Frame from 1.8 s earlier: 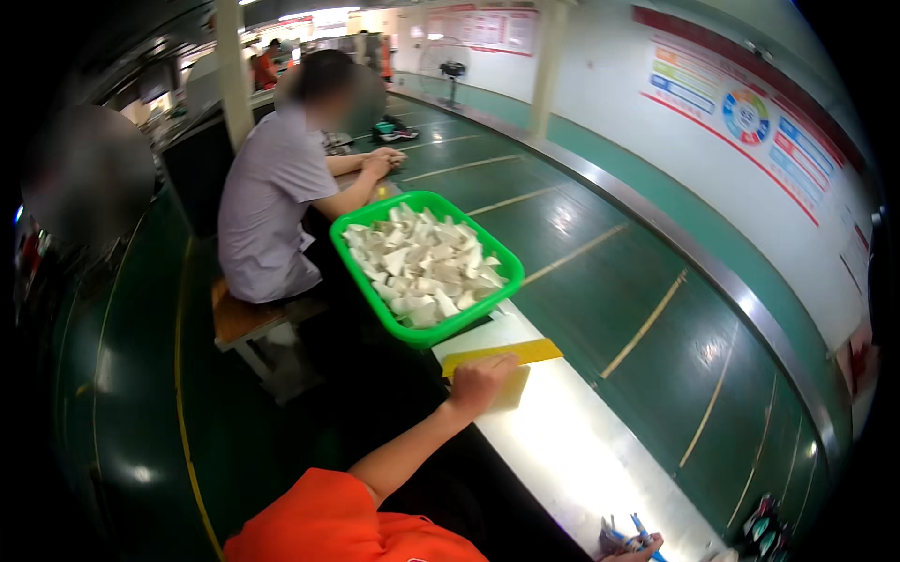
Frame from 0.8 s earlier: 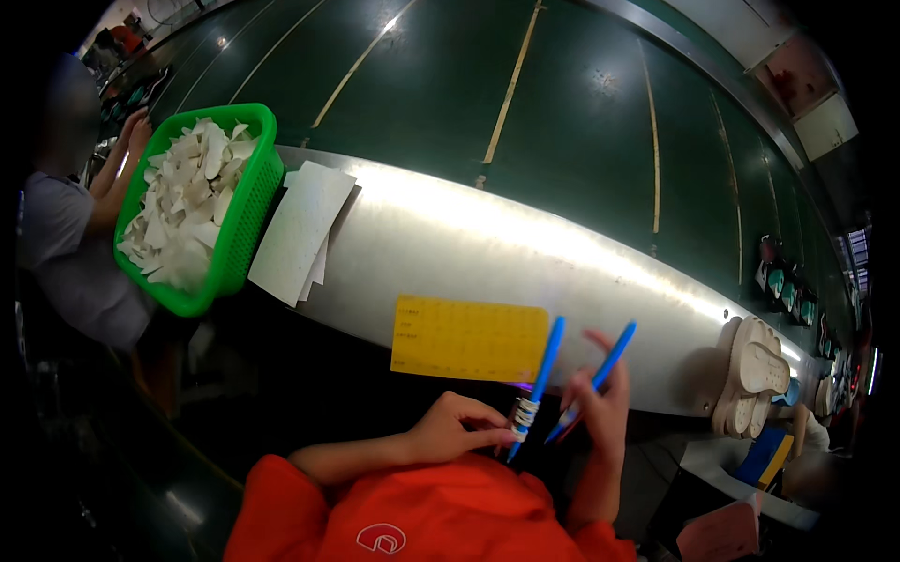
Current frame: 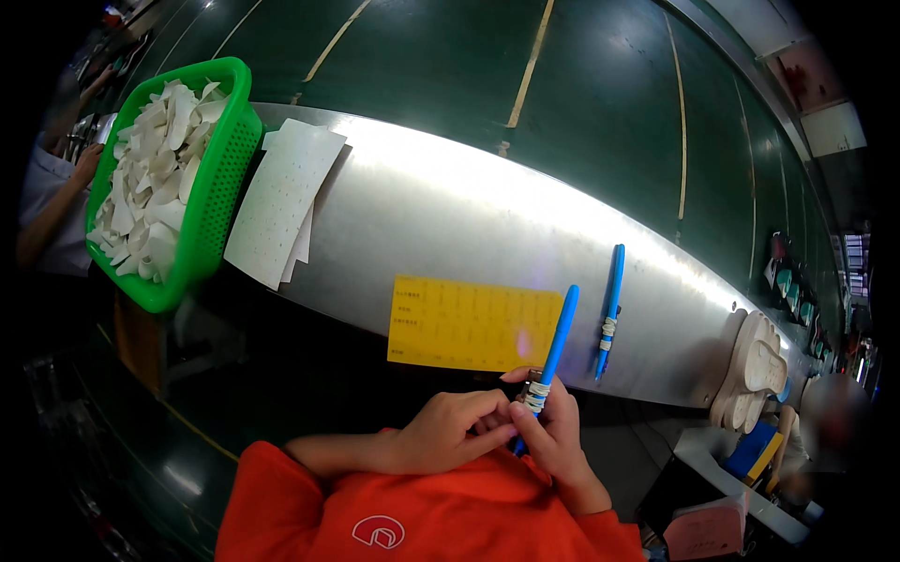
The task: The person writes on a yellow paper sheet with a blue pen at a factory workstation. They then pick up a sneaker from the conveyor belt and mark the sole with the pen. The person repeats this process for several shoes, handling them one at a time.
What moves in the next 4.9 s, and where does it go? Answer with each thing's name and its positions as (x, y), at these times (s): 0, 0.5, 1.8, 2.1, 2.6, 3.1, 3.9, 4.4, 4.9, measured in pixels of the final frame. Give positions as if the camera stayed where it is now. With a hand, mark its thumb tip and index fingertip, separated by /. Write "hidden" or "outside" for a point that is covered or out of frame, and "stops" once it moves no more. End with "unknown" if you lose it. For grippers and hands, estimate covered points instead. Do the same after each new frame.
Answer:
blue pen with banded metal attachment: (550, 368) (552, 374) (552, 429) (566, 384) (548, 369) (546, 372) (541, 358) stops
left hand: (509, 429)/(504, 424) (514, 425)/(502, 435) (480, 436)/(476, 427) (459, 371)/(443, 331) (451, 354)/(440, 307) (452, 352)/(441, 307) (473, 349)/(473, 322) (467, 341)/(471, 320) (466, 349)/(466, 323)
right hand: (511, 403)/(513, 380) (528, 395)/(526, 373) (498, 439)/(508, 428) (545, 366)/(536, 356) (512, 347)/(510, 342) (510, 349)/(512, 344) (504, 328)/(506, 338) stops

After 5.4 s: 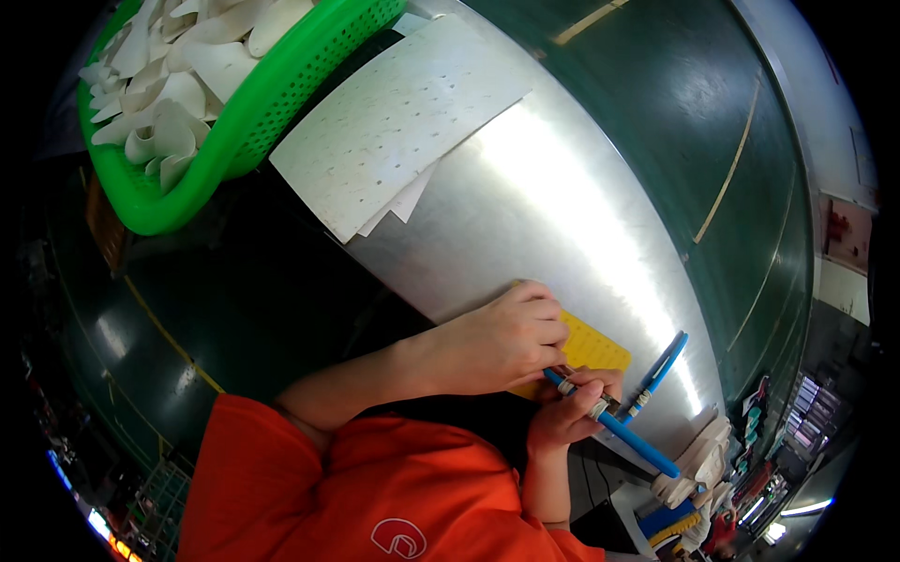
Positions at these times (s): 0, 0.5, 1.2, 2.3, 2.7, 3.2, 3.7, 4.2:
yellow paper sheet: (567, 351) (567, 351) (567, 351) (567, 351) (551, 348) (574, 449) (581, 544) (579, 553)
blue pen with banded metal attachment: (612, 423) (616, 421) (607, 430) (621, 455) (612, 561) outside outside outside
left hand: (545, 372)/(547, 364) (552, 390)/(577, 350) (551, 390)/(573, 354) (522, 460)/(515, 450) (506, 341)/(500, 381) (542, 451)/(555, 429) (529, 543)/(540, 529) (527, 551)/(543, 537)
right hand: (599, 381)/(576, 382) (600, 380)/(588, 373) (586, 385)/(588, 380) (621, 449)/(595, 441) outside/(585, 545) outside outside outside

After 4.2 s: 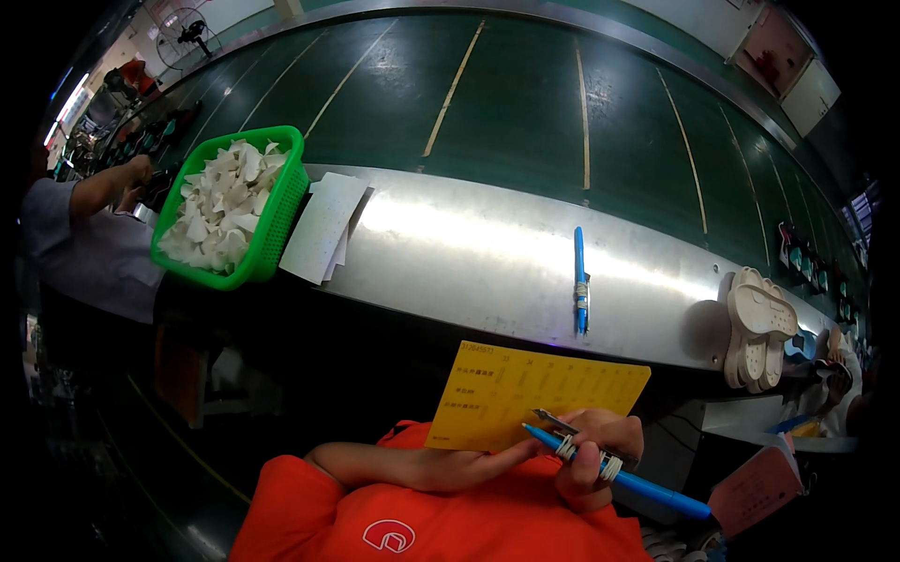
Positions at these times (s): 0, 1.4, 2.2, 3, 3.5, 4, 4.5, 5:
yellow paper sheet: (534, 398) (531, 396) (497, 308) stops
blue pen with banded metal attachment: (616, 473) (611, 465) (665, 370) (622, 298) stops
blue pen with banded metal attachment: (581, 281) (581, 281) (581, 281) (581, 281) (592, 275) (592, 333) (585, 332) (573, 360)
left hand: (528, 454)/(542, 437) (519, 453)/(540, 426) (498, 326)/(500, 341) (501, 361)/(505, 359) (510, 388)/(521, 383) (553, 387)/(560, 373) (541, 375)/(550, 361) (524, 415)/(530, 432)
right hand: (577, 446)/(587, 434) (595, 425)/(577, 424) (673, 352)/(649, 355) (621, 298)/(636, 291) (583, 292)/(597, 288) (579, 358)/(581, 337) (565, 352)/(570, 336) (553, 391)/(537, 355)

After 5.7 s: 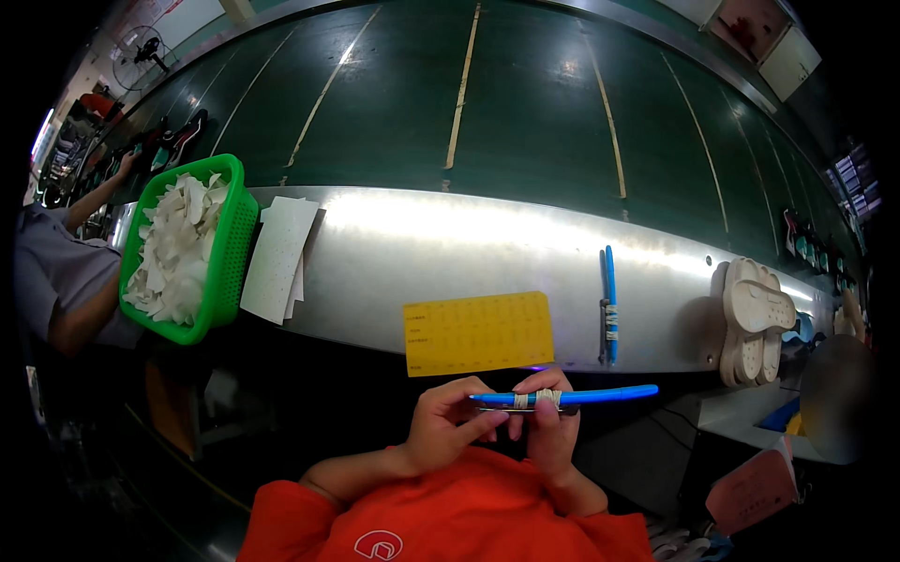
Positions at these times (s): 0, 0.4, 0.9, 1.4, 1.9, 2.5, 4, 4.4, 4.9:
blue pen with banded metal attachment: (564, 398) (592, 373) (532, 321) (516, 321) (511, 320) (509, 342) (531, 385) (554, 397) (549, 416)
left hand: (499, 417)/(500, 404) (503, 421)/(509, 403) (464, 363)/(436, 309) (466, 373)/(444, 311) (466, 367)/(447, 312) (467, 366)/(448, 311) (491, 457)/(490, 467) (493, 450)/(499, 436) (503, 444)/(507, 407)
right hand: (531, 401)/(525, 390) (552, 363)/(556, 362) (498, 326)/(504, 320) (503, 333)/(511, 326) (494, 333)/(505, 325) (495, 352)/(515, 340) (495, 437)/(495, 413) (518, 431)/(528, 411) (528, 421)/(547, 412)

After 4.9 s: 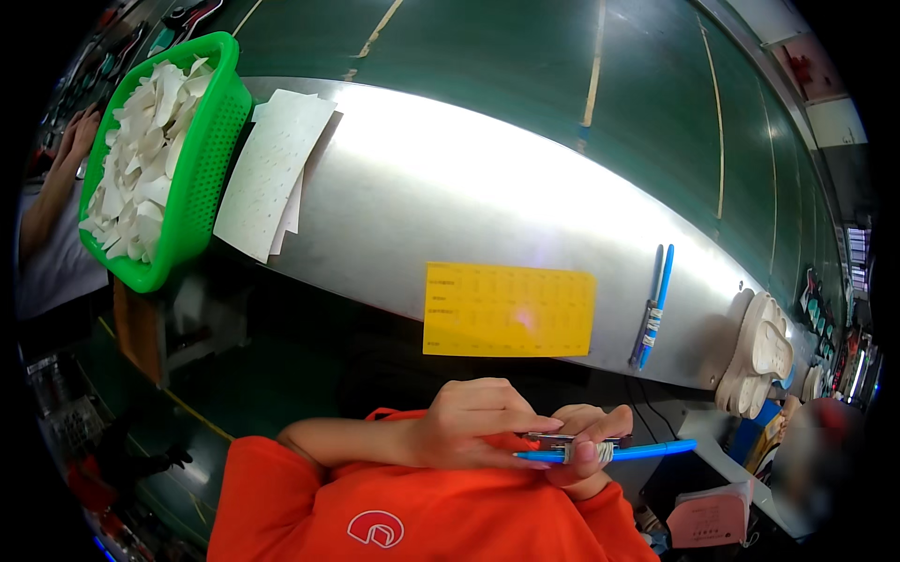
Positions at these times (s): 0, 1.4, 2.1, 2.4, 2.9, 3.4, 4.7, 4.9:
blue pen with banded metal attachment: (607, 454) (523, 400) (507, 391) (508, 387) (519, 390) (528, 404) (589, 405) (613, 371)
left hand: (533, 456)/(551, 422) (513, 380)/(532, 369) (478, 358)/(507, 354) (476, 352)/(508, 344) (492, 364)/(514, 351) (484, 376)/(496, 382) (512, 420)/(515, 412) (510, 385)/(503, 353)
right hand: (575, 446)/(588, 431) (514, 424)/(510, 411) (503, 415)/(502, 396) (503, 412)/(505, 393) (515, 414)/(518, 392) (535, 481)/(577, 410) (538, 408)/(532, 386) (577, 368)/(564, 364)

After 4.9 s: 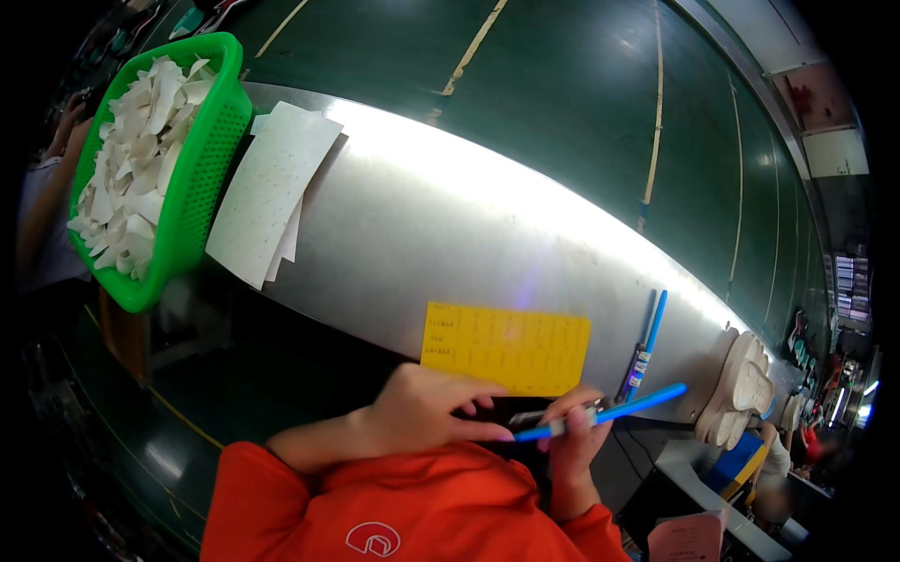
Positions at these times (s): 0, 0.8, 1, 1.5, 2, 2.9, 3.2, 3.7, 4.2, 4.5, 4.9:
blue pen with banded metal attachment: (602, 416) (581, 367) (580, 368) (575, 371) (571, 376) (571, 371) (600, 376) (616, 410) (594, 411) (589, 424) (600, 427)
left hand: (503, 426)/(497, 395) (471, 382)/(478, 309) (471, 381)/(478, 308) (503, 353)/(507, 326) (500, 346)/(504, 330) (496, 343)/(502, 330) (507, 375)/(512, 355) (520, 434)/(529, 417) (515, 438)/(523, 422) (524, 434)/(515, 433) (525, 440)/(518, 428)
right hand: (568, 413)/(555, 406) (536, 346)/(539, 352) (534, 347)/(539, 351) (523, 339)/(530, 349) (522, 340)/(527, 346) (519, 331)/(527, 340) (546, 362)/(548, 361) (553, 416)/(559, 397) (547, 414)/(553, 406) (551, 425)/(557, 414) (559, 424)/(562, 416)

